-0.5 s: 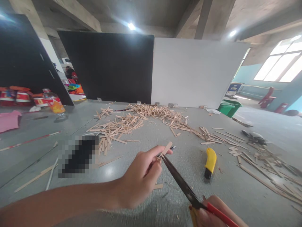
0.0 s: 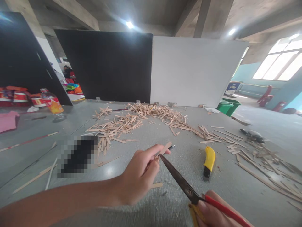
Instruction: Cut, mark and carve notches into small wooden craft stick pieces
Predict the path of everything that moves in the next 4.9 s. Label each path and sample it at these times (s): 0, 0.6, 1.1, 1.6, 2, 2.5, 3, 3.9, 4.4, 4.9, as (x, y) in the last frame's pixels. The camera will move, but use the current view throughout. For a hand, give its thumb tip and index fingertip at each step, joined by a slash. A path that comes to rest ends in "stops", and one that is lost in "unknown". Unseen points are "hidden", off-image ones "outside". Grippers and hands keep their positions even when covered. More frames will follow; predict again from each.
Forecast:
red and yellow scissors: hidden (194, 182) (192, 178) (191, 178) (191, 176) (195, 186) (196, 187) (224, 174) (224, 187) (211, 182)
short notched wooden craft stick: (164, 151) (158, 145) (157, 141) (161, 171) (161, 182) (174, 189) (176, 197) (168, 165) (169, 173) (173, 173)
notched wooden craft stick: (156, 185) (156, 185) (156, 185) (158, 193) (161, 200) (164, 208) (168, 220) (182, 174) (182, 181) (180, 187)
left hand: (160, 157)/(170, 155) (158, 149)/(165, 146) (164, 150)/(163, 141) (158, 174)/(151, 183) (152, 183)/(150, 188) (177, 204)/(168, 205) (177, 219)/(169, 211) (175, 178)/(175, 170) (174, 186)/(168, 154) (178, 191)/(175, 161)

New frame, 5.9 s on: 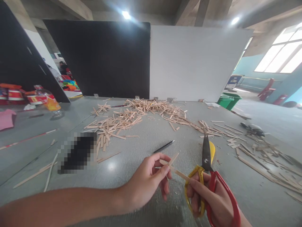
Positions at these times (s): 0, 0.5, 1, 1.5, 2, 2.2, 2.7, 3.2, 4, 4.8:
red and yellow scissors: (207, 171) (202, 165) (200, 161) (199, 161) (199, 161) (199, 160) (200, 162) (182, 148) (204, 136) (206, 134)
black pen: (164, 147) (164, 147) (164, 147) (164, 147) (164, 147) (164, 147) (167, 151) (167, 151) (198, 132) (199, 132)
short notched wooden craft stick: (172, 161) (163, 158) (152, 141) (152, 135) (152, 135) (152, 135) (152, 135) (143, 128) (136, 130) (136, 130)
notched wooden craft stick: (176, 171) (175, 169) (152, 150) (151, 141) (151, 141) (151, 141) (151, 141) (144, 134) (138, 132) (138, 132)
left hand: (175, 164)/(172, 164) (169, 163)/(167, 168) (157, 151)/(153, 139) (135, 135)/(133, 131) (144, 142)/(142, 139) (155, 154)/(153, 159) (150, 144)/(149, 143) (145, 140)/(145, 134) (154, 156)/(152, 156) (167, 148)/(166, 142)
right hand: (188, 176)/(190, 194) (188, 166)/(189, 182) (189, 160)/(192, 176) (190, 160)/(192, 177) (190, 161)/(192, 177) (189, 161)/(193, 177) (189, 162)/(192, 179) (170, 154)/(178, 158) (203, 139)/(206, 141) (205, 137)/(210, 140)

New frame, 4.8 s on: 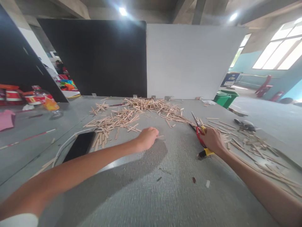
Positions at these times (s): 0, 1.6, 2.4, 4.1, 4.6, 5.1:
long wooden craft stick: (109, 154) (109, 154) (109, 154) hidden (139, 160) (137, 161)

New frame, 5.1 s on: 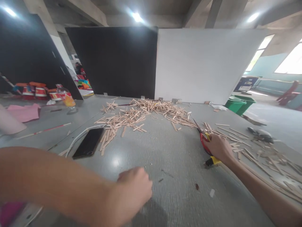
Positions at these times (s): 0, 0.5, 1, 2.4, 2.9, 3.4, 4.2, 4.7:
red and yellow scissors: (203, 136) (203, 135) (203, 136) (202, 135) (202, 135) (202, 135) (203, 135) (211, 133)
left hand: (118, 201)/(125, 206) (135, 174)/(136, 176) (145, 162)/(149, 162) unknown
right hand: (203, 138)/(207, 142) (203, 139)/(207, 143) (202, 138)/(207, 143) (202, 138)/(206, 143) (202, 138)/(207, 144) (202, 138)/(207, 144) (203, 139)/(208, 142) (211, 139)/(216, 139)

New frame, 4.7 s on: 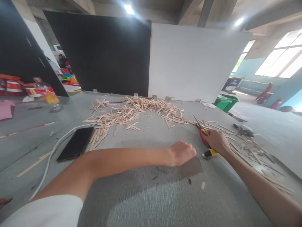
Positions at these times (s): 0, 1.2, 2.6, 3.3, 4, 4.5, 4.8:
red and yellow scissors: (202, 130) (201, 130) (184, 140) stops
black pen: hidden hidden (196, 132) (198, 116) (189, 125) (189, 127) (188, 127)
long wooden craft stick: hidden (161, 136) (166, 183) (160, 178) stops
left hand: (188, 160)/(188, 156) (163, 144)/(162, 140) (162, 187)/(163, 182) (159, 196)/(162, 189) (150, 151)/(148, 156) (151, 157)/(148, 164) (154, 183)/(150, 182)
right hand: (202, 136)/(206, 136) (201, 134)/(205, 135) (195, 136)/(196, 134) (198, 126)/(201, 123) (190, 119)/(192, 124) (189, 121)/(192, 127) (188, 121)/(193, 128)

